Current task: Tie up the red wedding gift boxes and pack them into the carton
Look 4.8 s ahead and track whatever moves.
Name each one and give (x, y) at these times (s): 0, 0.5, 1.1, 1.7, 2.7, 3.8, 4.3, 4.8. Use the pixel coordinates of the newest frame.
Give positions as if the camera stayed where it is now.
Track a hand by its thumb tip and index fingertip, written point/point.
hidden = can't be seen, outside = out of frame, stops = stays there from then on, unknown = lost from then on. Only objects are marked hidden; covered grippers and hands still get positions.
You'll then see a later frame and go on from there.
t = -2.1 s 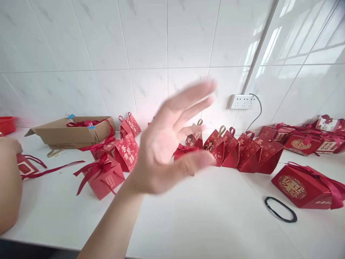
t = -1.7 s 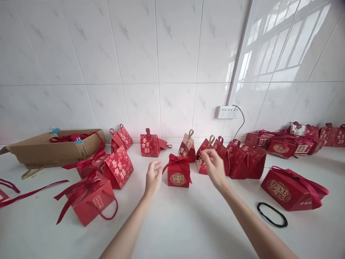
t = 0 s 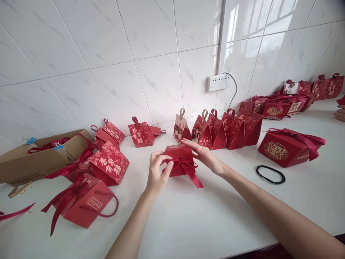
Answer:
red gift box with ribbon bow and gold emblem: hidden (179, 159) (177, 159) (177, 162) (175, 166) hidden (118, 207) (197, 167)
left hand: (170, 161)/(172, 159) (171, 161)/(169, 167) (166, 156)/(165, 164) stops
right hand: (195, 147)/(182, 141) (191, 165)/(184, 140) (186, 175)/(189, 161) (185, 167)/(187, 160) (188, 153)/(191, 164) unknown

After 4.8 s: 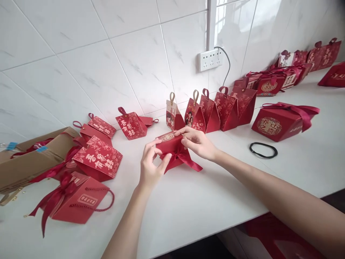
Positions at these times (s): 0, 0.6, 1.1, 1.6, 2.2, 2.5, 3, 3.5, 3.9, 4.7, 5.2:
red gift box with ribbon bow and gold emblem: (172, 151) (169, 157) (168, 157) (167, 157) (166, 154) (166, 153) (164, 151) (165, 149) (165, 150) stops
left hand: (168, 154)/(162, 158) (161, 153)/(160, 157) unknown
right hand: (181, 140)/(189, 152) (180, 147)/(182, 152) unknown

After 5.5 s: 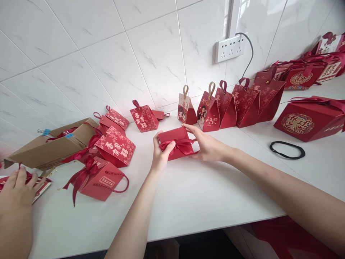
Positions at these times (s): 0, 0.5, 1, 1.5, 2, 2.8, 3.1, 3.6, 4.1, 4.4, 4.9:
red gift box with ribbon bow and gold emblem: (176, 144) (176, 144) (176, 144) (176, 144) (176, 144) (177, 143) (177, 143) (185, 134) (185, 139) (191, 135) (188, 143)
left hand: (173, 141)/(163, 131) (172, 141)/(163, 131) (174, 142)/(163, 131) (166, 139)/(163, 132) (164, 146)/(163, 131) (167, 143)/(163, 129) (164, 148)/(163, 129) (158, 137)/(167, 129) (172, 144)/(176, 137) (176, 149)/(175, 129) (191, 164)/(162, 128)
right hand: (188, 156)/(182, 125) (189, 156)/(182, 124) (189, 155)/(182, 124) (189, 156)/(182, 125) (188, 156)/(182, 125) (189, 155)/(183, 123) (189, 155)/(183, 124) (193, 127)/(187, 121) (196, 122)/(190, 123) (196, 121)/(191, 126) (198, 128)/(191, 129)

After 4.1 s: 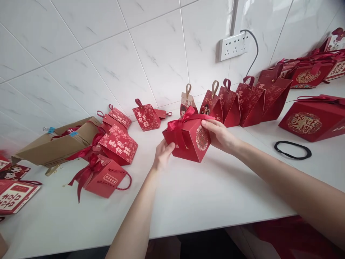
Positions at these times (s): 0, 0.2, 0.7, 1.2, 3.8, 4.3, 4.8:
red gift box with ribbon bow and gold emblem: (188, 137) (194, 134) (191, 142) (183, 134) hidden hidden hidden
left hand: (174, 143)/(179, 136) (179, 148)/(178, 127) (194, 163)/(165, 126) (170, 139)/(163, 129) (180, 149)/(178, 154) (180, 149)/(179, 155) (180, 151)/(180, 156)
right hand: (200, 120)/(193, 122) (199, 120)/(194, 125) (201, 127)/(194, 127) (199, 132)/(195, 126) unknown

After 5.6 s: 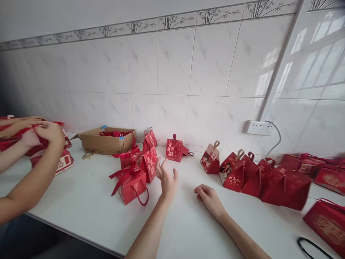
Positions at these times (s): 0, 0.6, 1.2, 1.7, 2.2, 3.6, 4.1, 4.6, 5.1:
red floral triangular gift box with loop handle: (150, 163) (154, 153) (211, 191) (213, 201) (215, 202) (214, 203) (223, 236) (222, 204) (213, 196)
left hand: (171, 169)/(167, 159) (160, 164)/(160, 155) (203, 177)/(201, 174) (213, 187)/(208, 187) (214, 187)/(210, 189) (212, 187)/(211, 185) (223, 197)/(218, 194) (214, 187)/(209, 185) (202, 175)/(197, 176)
right hand: (196, 185)/(195, 194) (196, 194)/(195, 202) (222, 178)/(217, 179) (223, 184)/(221, 184) (221, 185)/(225, 190) (219, 187)/(221, 189) (229, 182)/(228, 190) (237, 172)/(222, 181) (223, 179)/(219, 180)

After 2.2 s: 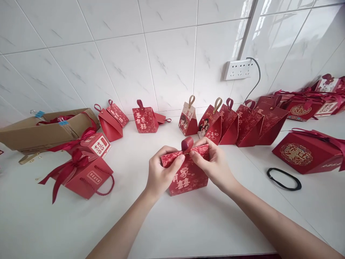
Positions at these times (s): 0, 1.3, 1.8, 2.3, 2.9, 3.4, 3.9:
red floral triangular gift box with loop handle: (187, 170) (184, 173) (197, 203) (196, 169) (186, 163) stops
left hand: (182, 156)/(179, 158) (178, 157)/(177, 155) (195, 163)/(190, 160) (183, 155)/(179, 153) (168, 145)/(163, 148) (174, 148)/(171, 150) (173, 150)/(172, 151)
right hand: (189, 151)/(196, 154) (187, 154)/(191, 155) (201, 143)/(201, 152) (210, 129)/(194, 143) (194, 142)/(191, 144) (191, 147)/(188, 146) (190, 147)/(186, 146)

